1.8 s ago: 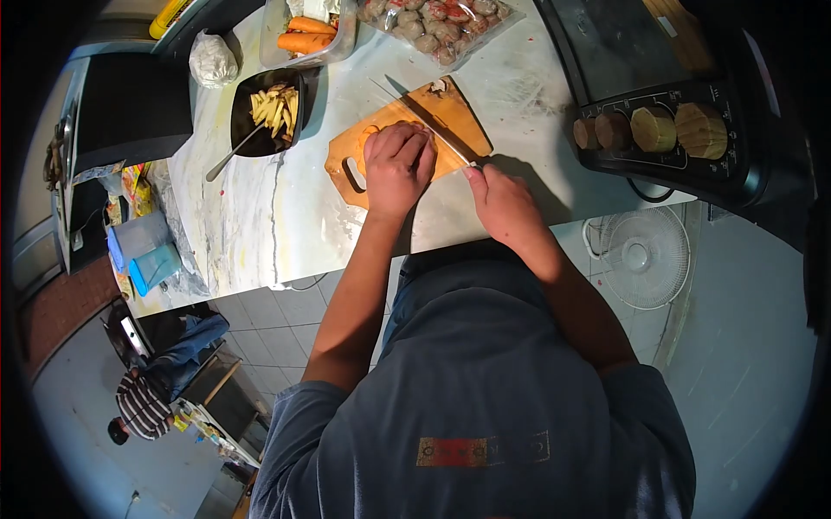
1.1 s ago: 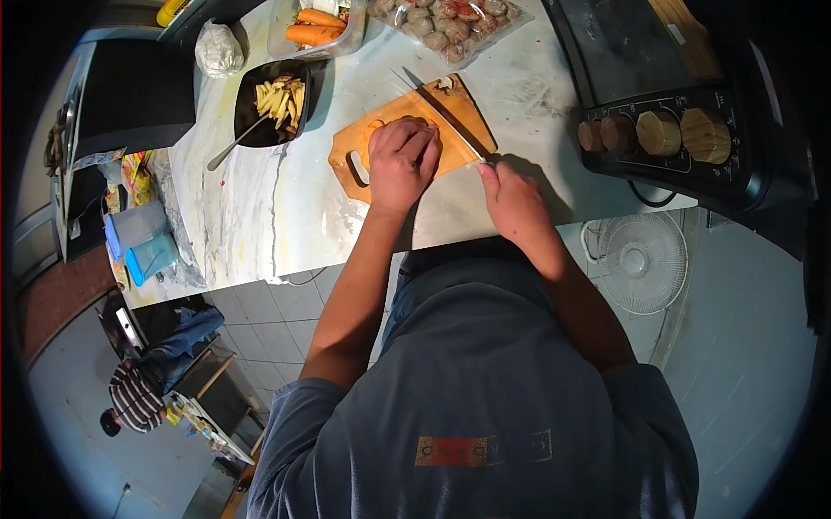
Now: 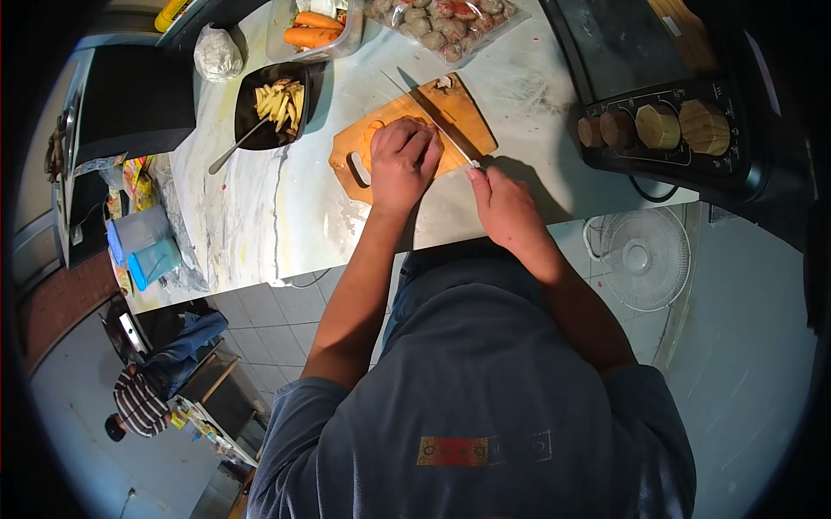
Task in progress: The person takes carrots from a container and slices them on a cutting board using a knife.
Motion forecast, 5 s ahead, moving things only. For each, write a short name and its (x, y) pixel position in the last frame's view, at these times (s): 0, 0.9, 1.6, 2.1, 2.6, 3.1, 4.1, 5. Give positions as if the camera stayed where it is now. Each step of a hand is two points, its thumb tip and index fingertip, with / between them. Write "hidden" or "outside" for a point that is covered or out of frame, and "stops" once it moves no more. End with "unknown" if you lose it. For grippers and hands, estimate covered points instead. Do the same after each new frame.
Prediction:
kitchen knife: (438, 127) (437, 127) (437, 127) (441, 128) (449, 131) (459, 116) (485, 118) (466, 120)
round carrot slice: (428, 125) (427, 124) (428, 125) (429, 125) hidden hidden (441, 105) hidden
right hand: (471, 169)/(486, 185) (468, 165)/(482, 182) (466, 165)/(480, 181) (468, 168)/(483, 182) (486, 168)/(502, 175) (493, 156)/(508, 169) (513, 159)/(521, 171) (497, 156)/(509, 171)

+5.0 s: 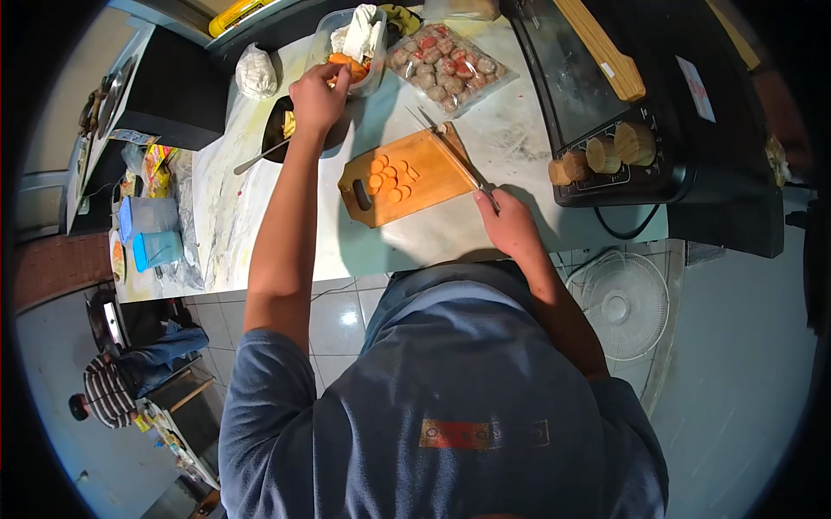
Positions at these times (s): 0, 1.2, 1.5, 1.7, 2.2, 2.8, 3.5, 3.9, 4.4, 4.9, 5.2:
kitchen knife: (456, 160) (453, 161) (455, 163) (451, 164) (440, 166) (435, 164) (434, 163) (433, 163) (433, 161) (431, 160) (440, 164)
round carrot slice: (413, 173) hidden hidden hidden (431, 164) stops
left hand: (349, 66)/(343, 65) (414, 178)/(410, 164) (419, 174)/(414, 162) (432, 168)/(426, 153) (431, 173)/(429, 166) stops
right hand: (478, 189)/(489, 205) (472, 196)/(486, 209) (472, 198)/(485, 211) (472, 196)/(483, 211) (463, 199)/(470, 210) (461, 199)/(470, 207) (463, 191)/(473, 203) (461, 190)/(472, 202) (462, 189)/(473, 202) (458, 188)/(469, 201) (465, 193)/(477, 206)

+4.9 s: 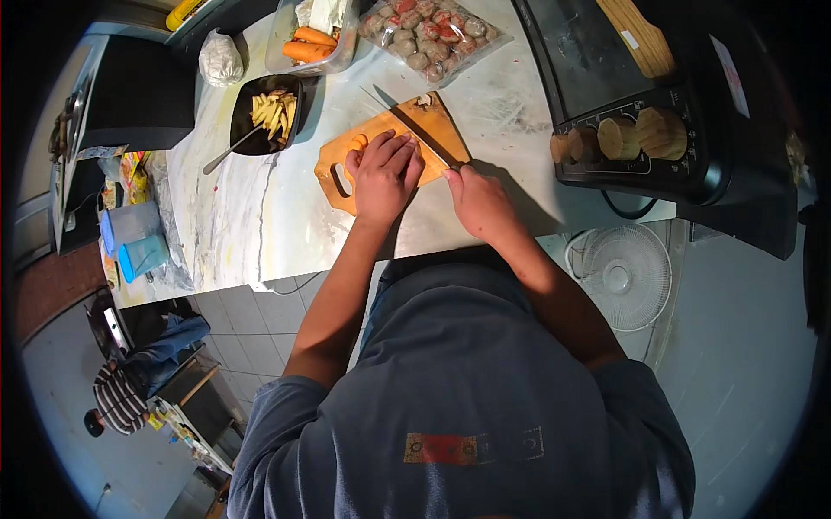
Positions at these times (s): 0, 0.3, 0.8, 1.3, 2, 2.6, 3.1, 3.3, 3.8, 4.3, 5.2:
kitchen knife: (415, 138) (426, 141) (416, 139) (415, 139) (419, 137) (414, 140) (418, 139) (421, 142) (429, 133) (442, 131) (456, 136)
left hand: (417, 152)/(415, 141) (415, 152)/(413, 140) (415, 151)/(413, 140) (414, 151)/(412, 142) (413, 151)/(410, 141) (412, 152)/(408, 141) (413, 150)/(408, 140) (412, 152)/(408, 141) (413, 152)/(410, 139) (409, 139)/(415, 131) (387, 108)/(380, 102)
right hand: (447, 169)/(460, 180) (455, 173)/(470, 186) (446, 171)/(460, 183) (445, 171)/(460, 182) (450, 173)/(465, 182) (443, 175)/(457, 185) (445, 175)/(461, 184) (452, 179)/(468, 187) (458, 170)/(472, 179) (470, 169)/(486, 183) (481, 173)/(492, 187)

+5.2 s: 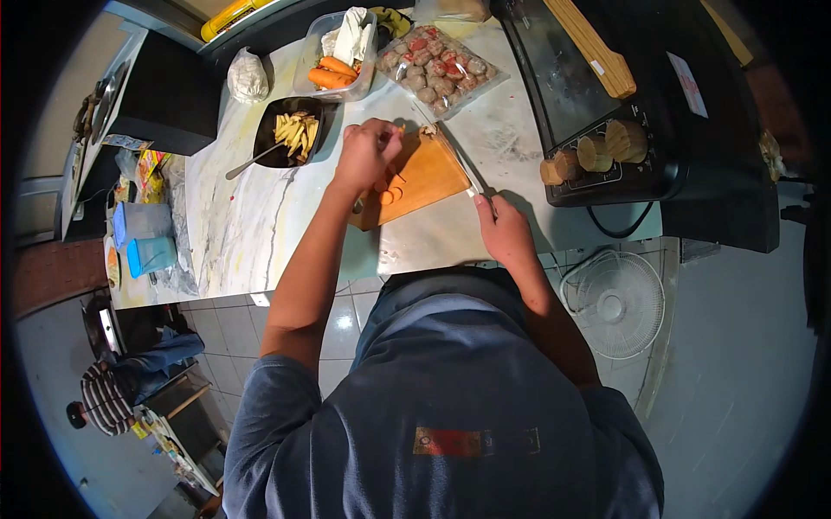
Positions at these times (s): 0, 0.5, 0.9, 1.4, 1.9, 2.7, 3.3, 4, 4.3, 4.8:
kitchen knife: (458, 161) (446, 159) (444, 155) (443, 162) (438, 165) (433, 168) (429, 167) stops
round carrot slice: hidden (395, 192) (395, 192) (395, 192) hidden hidden (421, 172) stops
left hand: (399, 135)/(393, 129) (336, 60)/(333, 56) (334, 64)/(335, 55) (363, 102)/(361, 93) (389, 164)/(388, 156) (413, 175)/(407, 170) (421, 180)/(421, 169) stops
right hand: (479, 193)/(489, 209) (472, 196)/(487, 212) (472, 192)/(486, 206) (464, 197)/(478, 210) (459, 198)/(472, 210) (452, 205)/(464, 217) (454, 204)/(462, 214) (450, 200)/(458, 208) stops

